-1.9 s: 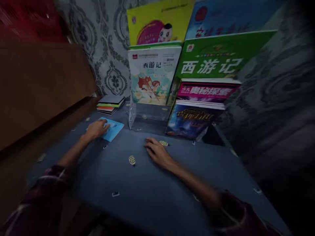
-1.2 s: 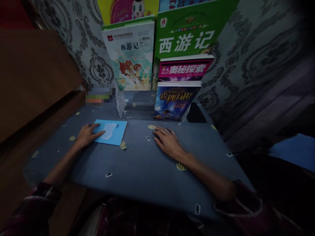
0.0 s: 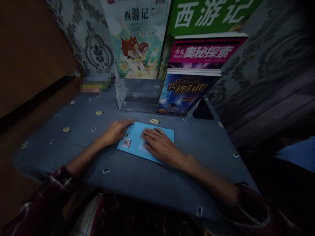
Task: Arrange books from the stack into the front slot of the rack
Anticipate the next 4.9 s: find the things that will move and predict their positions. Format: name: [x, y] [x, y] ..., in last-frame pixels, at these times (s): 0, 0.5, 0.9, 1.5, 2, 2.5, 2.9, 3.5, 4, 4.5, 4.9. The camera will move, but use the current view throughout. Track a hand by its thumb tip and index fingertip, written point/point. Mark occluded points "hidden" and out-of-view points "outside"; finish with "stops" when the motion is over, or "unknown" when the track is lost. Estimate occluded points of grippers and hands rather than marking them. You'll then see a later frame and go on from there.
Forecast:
light blue book with girl on cover: [146, 142] [147, 142] [147, 142] [147, 142] [147, 141] [149, 132] [152, 124] [146, 140] stops
left hand: [128, 127]/[134, 122] [124, 124]/[131, 116] [128, 126]/[131, 117] [140, 142]/[141, 132] [145, 163]/[148, 142] [145, 142]/[140, 145] [135, 114]/[127, 127] [131, 130]/[126, 137] [133, 129]/[135, 126] [133, 130]/[136, 123] [139, 130]/[143, 125]
right hand: [143, 145]/[137, 137] [126, 142]/[120, 135] [135, 136]/[130, 128] [154, 137]/[148, 128] [155, 167]/[154, 138] [167, 145]/[161, 136] [167, 132]/[163, 130] [152, 132]/[160, 136] [134, 126]/[127, 119] [145, 127]/[142, 118] [164, 124]/[156, 118]

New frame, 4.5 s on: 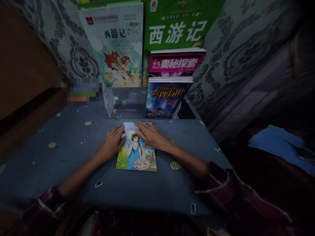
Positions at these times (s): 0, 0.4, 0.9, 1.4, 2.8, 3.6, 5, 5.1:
light blue book with girl on cover: [137, 146] [137, 146] [137, 146] [137, 146] [124, 139] [124, 139] [121, 138] [119, 138]
left hand: [124, 137]/[127, 130] [130, 137]/[133, 131] [149, 151]/[157, 147] [136, 156]/[146, 147] [128, 151]/[135, 140] [140, 142]/[137, 143] [120, 155]/[118, 144] [121, 157]/[118, 146]
right hand: [136, 132]/[132, 125] [153, 128]/[145, 123] [152, 129]/[145, 123] [146, 134]/[143, 126] [152, 131]/[150, 138] [153, 132]/[145, 130] [146, 139]/[140, 138] [144, 136]/[139, 135]

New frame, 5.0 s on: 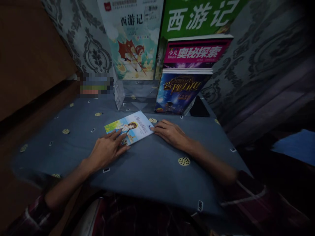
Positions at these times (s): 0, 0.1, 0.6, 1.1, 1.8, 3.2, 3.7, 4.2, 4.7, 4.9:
light blue book with girl on cover: [129, 130] [128, 130] [125, 132] [126, 133] [125, 132] [127, 136] [128, 119] [127, 122] [128, 118] [127, 108]
left hand: [128, 146]/[126, 135] [128, 147]/[126, 137] [123, 158]/[127, 145] [126, 154]/[126, 148] [121, 152]/[124, 150] [123, 119]/[123, 117] [108, 107]/[114, 104] [116, 127]/[121, 123] [120, 124]/[123, 118] [118, 115]/[120, 108]
right hand: [154, 133]/[148, 131] [153, 130]/[148, 129] [146, 121]/[143, 120] [136, 144]/[125, 144] [135, 154]/[124, 155] [135, 140]/[139, 122] [140, 125]/[136, 121] [140, 133]/[133, 128] [141, 128]/[138, 126] [141, 117]/[138, 118]

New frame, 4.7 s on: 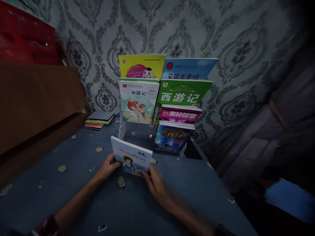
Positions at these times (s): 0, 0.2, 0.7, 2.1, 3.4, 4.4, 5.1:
light blue book with girl on cover: [131, 159] [130, 149] [134, 112] [135, 113] [135, 118] [134, 121] [134, 124]
left hand: [122, 165]/[125, 158] [122, 154]/[123, 147] [126, 118]/[128, 112] unknown
right hand: [143, 171]/[139, 169] [143, 160]/[140, 160] [149, 121]/[145, 119] [146, 121]/[143, 118] [143, 128]/[142, 118] [145, 133]/[141, 124] [137, 160]/[131, 153]

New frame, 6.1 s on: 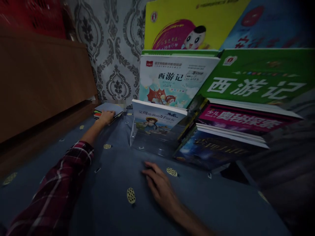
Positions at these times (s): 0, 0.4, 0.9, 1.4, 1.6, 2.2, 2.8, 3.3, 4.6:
plain grey-blue notebook: [109, 109] [105, 113] [98, 131] [97, 146] [100, 150] [141, 203] [158, 219] [160, 214] [161, 190]
left hand: [113, 117]/[114, 115] [111, 117]/[111, 118] [99, 140]/[102, 141] [92, 136]/[91, 130] [94, 140]/[94, 135] [125, 175]/[125, 162] [136, 183]/[138, 173] [136, 183]/[138, 172] [150, 206]/[150, 179]
right hand: [149, 176]/[140, 174] [148, 177]/[139, 174] [147, 177]/[139, 175] [147, 178]/[138, 176] [147, 178]/[138, 175] [159, 175]/[153, 166] [154, 197]/[146, 186] [157, 208]/[156, 183] [189, 207]/[181, 185]

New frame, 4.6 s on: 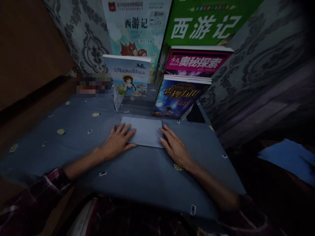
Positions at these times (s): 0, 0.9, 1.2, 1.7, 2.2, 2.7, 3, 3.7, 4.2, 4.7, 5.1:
left hand: [135, 145]/[135, 131] [122, 125]/[126, 117] [124, 128]/[126, 120] [143, 131]/[147, 128] [154, 146]/[166, 149] [156, 150]/[165, 149] [156, 150]/[166, 149] [156, 150]/[164, 145] [132, 141]/[144, 136] [127, 130]/[133, 128] [129, 123]/[126, 112]
right hand: [160, 139]/[157, 130] [121, 144]/[115, 142] [135, 139]/[130, 134] [160, 127]/[156, 123] [161, 128]/[157, 123] [159, 128]/[155, 126] [129, 129]/[123, 128] [154, 129]/[148, 123] [154, 139]/[150, 129] [153, 135]/[151, 133] [148, 138]/[151, 143]

